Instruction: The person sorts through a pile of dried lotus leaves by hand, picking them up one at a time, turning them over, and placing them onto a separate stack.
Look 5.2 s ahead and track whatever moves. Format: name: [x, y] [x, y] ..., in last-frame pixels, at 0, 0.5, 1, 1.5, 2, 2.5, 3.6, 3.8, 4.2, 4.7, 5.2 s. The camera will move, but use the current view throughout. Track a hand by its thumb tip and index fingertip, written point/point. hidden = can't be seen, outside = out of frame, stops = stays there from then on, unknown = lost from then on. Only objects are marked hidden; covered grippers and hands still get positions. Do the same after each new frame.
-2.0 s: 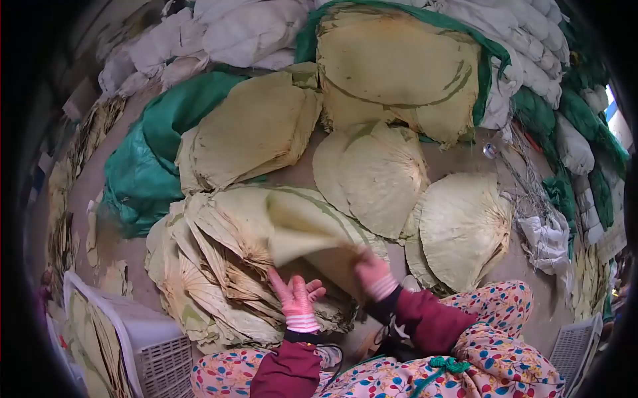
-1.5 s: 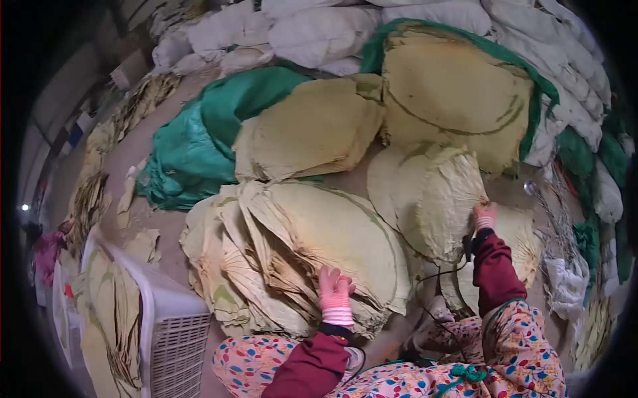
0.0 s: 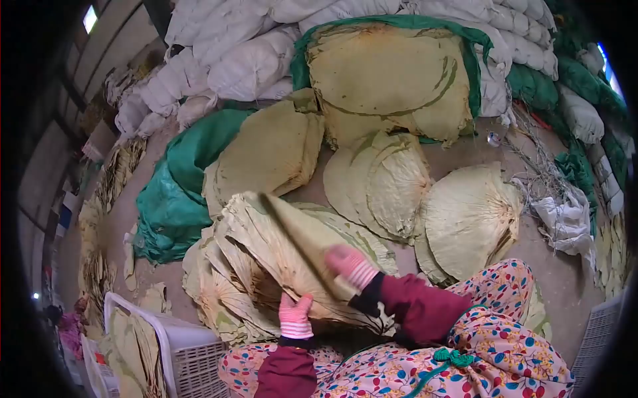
bunch of dried lotus leaves: [274, 249] [291, 234] [288, 223] [327, 246] [331, 219] [304, 248] [315, 255] [330, 255] [324, 254] [278, 238] [267, 236]
dried lotus leaf: [307, 237] [347, 185] hidden hidden hidden hidden hidden hidden hidden hidden hidden
pale fan-shaped lotus leaf: hidden hidden [297, 220] [471, 202] [473, 206] [473, 206] [473, 206] hidden hidden hidden hidden
pale fan-shaped lotus leaf: hidden hidden hidden hidden [330, 215] [395, 206] hidden hidden hidden hidden hidden
large dried lotus leaf: hidden hidden hidden hidden hidden hidden [394, 194] [460, 190] [443, 201] [343, 124] [258, 146]
left hand: [310, 296]/[296, 280] [315, 282]/[306, 270] [328, 279]/[320, 269] [317, 277]/[310, 265] [334, 286]/[329, 280] [313, 271]/[308, 263] [319, 279]/[309, 265] [319, 277]/[306, 262] [317, 276]/[304, 262] [304, 273]/[291, 264] [298, 269]/[291, 264]
right hand: [329, 257]/[327, 256] [345, 251]/[341, 234] [327, 269]/[323, 254] [518, 208]/[526, 198] [329, 274]/[337, 244] [445, 195]/[450, 190] [457, 200]/[458, 203] [513, 200]/[516, 201] [482, 187]/[485, 185] [383, 156]/[384, 153] [296, 214]/[293, 194]

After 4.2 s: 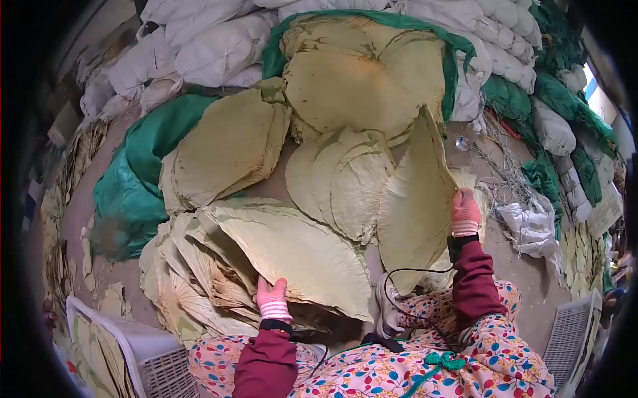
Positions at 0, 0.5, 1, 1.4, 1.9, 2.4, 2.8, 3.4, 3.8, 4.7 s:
bunch of dried lotus leaves: [294, 261] [260, 247] [253, 247] [274, 242] [277, 240] [269, 244] [267, 238] [277, 244] [268, 255] [282, 274]
large dried lotus leaf: [417, 204] [317, 117] [219, 136] stops
green-edged dried lotus leaf: hidden hidden hidden [267, 232] [270, 225] [346, 185] [324, 181] [305, 171] stops
dried lotus leaf: hidden hidden hidden hidden hidden hidden hidden [288, 239] [327, 223] [428, 227]
left hand: [284, 281]/[269, 265] [270, 279]/[255, 268] [263, 274]/[255, 269] [277, 274]/[280, 271] [274, 276]/[278, 274] [277, 278]/[266, 269] [276, 274]/[267, 267] [281, 279]/[275, 270] [267, 290]/[252, 275] [274, 290]/[276, 292]
right hand: [458, 193]/[461, 191] [359, 155]/[360, 152] [261, 214]/[258, 191] [289, 277]/[286, 270] [282, 283]/[286, 269] [390, 191]/[388, 197] [359, 174]/[374, 170] [292, 270]/[290, 259] [363, 205]/[359, 198] [364, 238]/[366, 224]

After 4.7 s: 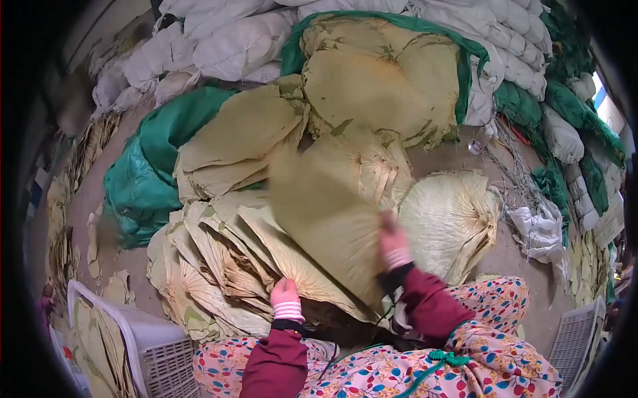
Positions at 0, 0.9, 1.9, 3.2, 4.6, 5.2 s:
bunch of dried lotus leaves: [299, 264] [289, 254] hidden hidden hidden hidden
dried lotus leaf: [329, 224] [428, 213] [428, 213] [428, 213] hidden hidden
large dried lotus leaf: hidden [342, 202] [281, 128] [235, 128] stops
green-edged dried lotus leaf: hidden hidden hidden [270, 233] [428, 193] [435, 203]
left hand: [290, 279]/[292, 282] [295, 283]/[282, 269] [267, 277]/[260, 269] [282, 283]/[279, 275] [287, 283]/[273, 266] [292, 279]/[259, 271]
right hand: [383, 229]/[385, 216] [399, 204]/[398, 200] [343, 127]/[344, 126] [286, 290]/[284, 266] [485, 197]/[486, 199] [399, 238]/[401, 212]

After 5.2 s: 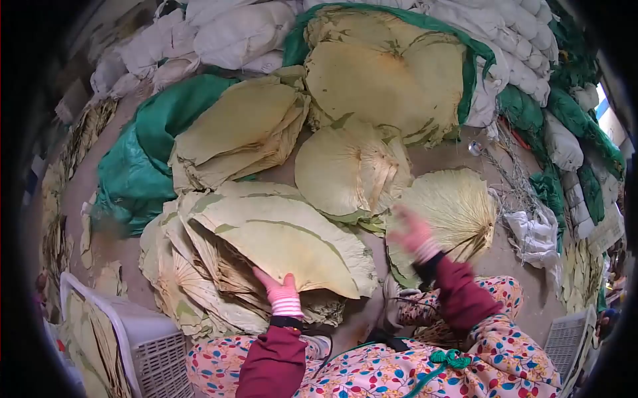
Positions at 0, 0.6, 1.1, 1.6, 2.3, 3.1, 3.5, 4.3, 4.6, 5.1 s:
yellowish dried lotus leaf: [291, 255] [386, 209] [444, 212] stops
large dried lotus leaf: [279, 212] [277, 243] [288, 245] [298, 195] [240, 115] stops
bunch of folded lotus leaves: hidden hidden hidden hidden [259, 220] [267, 238] [281, 232] [288, 245] [295, 233] [293, 254]
small dried lotus leaf: hidden hidden hidden hidden hidden hidden hidden hidden [309, 235] [379, 210]
left hand: [288, 277]/[255, 267] [266, 272]/[239, 268] [281, 273]/[269, 270] [281, 269]/[274, 263] [268, 269]/[254, 264] [284, 268]/[253, 267] [293, 280]/[261, 264] [282, 283]/[283, 296] [291, 286]/[290, 296] [271, 275]/[272, 287]
right hand: [400, 238]/[403, 212] [421, 211]/[428, 211] [398, 230]/[411, 214] [334, 176]/[335, 163] [251, 193]/[260, 173] [278, 270]/[275, 256] [295, 265]/[294, 262] [297, 296]/[295, 279] [303, 278]/[300, 264] [404, 212]/[409, 208]

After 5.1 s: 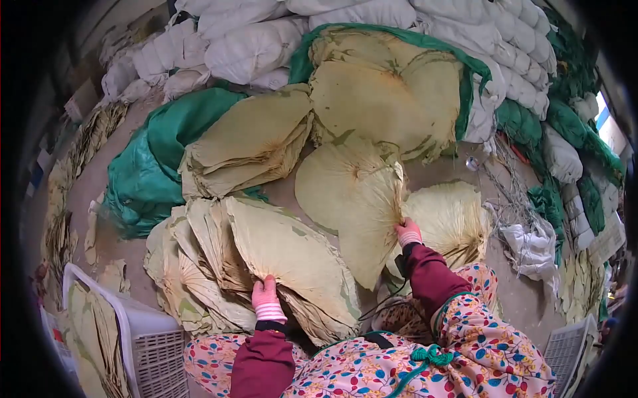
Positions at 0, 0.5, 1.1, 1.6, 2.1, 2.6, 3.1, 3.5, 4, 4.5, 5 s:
bunch of folded lotus leaves: [291, 259] [288, 255] [285, 259] [308, 231] [304, 255] [307, 238] [299, 261] [314, 230] [309, 247] [300, 249] [317, 260]
small dried lotus leaf: [372, 221] [354, 186] [331, 182] stops
dried lotus leaf: hidden hidden [401, 211] [427, 226] [427, 226] hidden hidden hidden hidden hidden hidden
dried lotus leaf: hidden hidden hidden hidden [370, 217] [422, 224] hidden hidden hidden hidden hidden
pale fan-shaped lotus leaf: hidden hidden hidden hidden hidden [334, 244] [438, 216] [433, 218] [433, 218] hidden hidden
pale fan-shaped lotus leaf: hidden hidden hidden hidden hidden hidden hidden hidden [358, 223] [430, 216] hidden
dried lotus leaf: hidden hidden hidden hidden hidden hidden hidden hidden hidden [334, 252] [426, 216]
left hand: [269, 275]/[270, 287] [278, 273]/[274, 281] [269, 277]/[245, 267] [304, 279]/[283, 264] [294, 283]/[272, 268] [310, 283]/[292, 265] [279, 271]/[262, 261] [325, 284]/[314, 270] [320, 272]/[290, 255] [318, 275]/[295, 262] [289, 264]/[296, 269]
right hand: [396, 223]/[401, 220] [366, 202]/[375, 189] [443, 211]/[452, 207] [291, 267]/[298, 246] [386, 218]/[383, 209] [344, 254]/[344, 248] [469, 222]/[485, 211] [317, 270]/[320, 258] [349, 260]/[350, 245] [359, 246]/[360, 251] [434, 222]/[452, 206]

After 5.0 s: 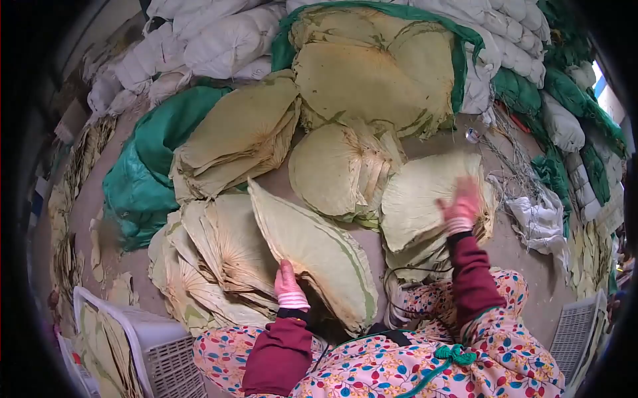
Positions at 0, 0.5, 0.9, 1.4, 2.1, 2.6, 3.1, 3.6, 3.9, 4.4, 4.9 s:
bunch of folded lotus leaves: [314, 254] [292, 257] [310, 244] [298, 257] [322, 255] [287, 242] [306, 264] [293, 259] [282, 269] [270, 221] [277, 231]
dried lotus leaf: hidden [321, 242] [361, 205] [429, 198] hidden hidden hidden hidden hidden hidden hidden
dried lotus leaf: hidden hidden hidden [331, 226] [433, 199] [433, 199] hidden hidden hidden hidden hidden
left hand: [284, 263]/[293, 266] [282, 267]/[289, 272] [288, 263]/[293, 268] [287, 264]/[285, 270] [314, 273]/[287, 259] [318, 276]/[298, 268] [302, 277]/[290, 279] [291, 278]/[277, 274] [282, 280]/[265, 278] [319, 284]/[304, 269] [326, 282]/[292, 270]
right hand: [436, 203]/[455, 184] [345, 241]/[346, 239] [352, 242]/[353, 224] [369, 227]/[370, 229] [379, 237]/[385, 210] [330, 262]/[331, 261] [456, 193]/[463, 187] [405, 270]/[397, 254] [398, 272]/[398, 255] [307, 290]/[308, 271] [320, 282]/[316, 282]

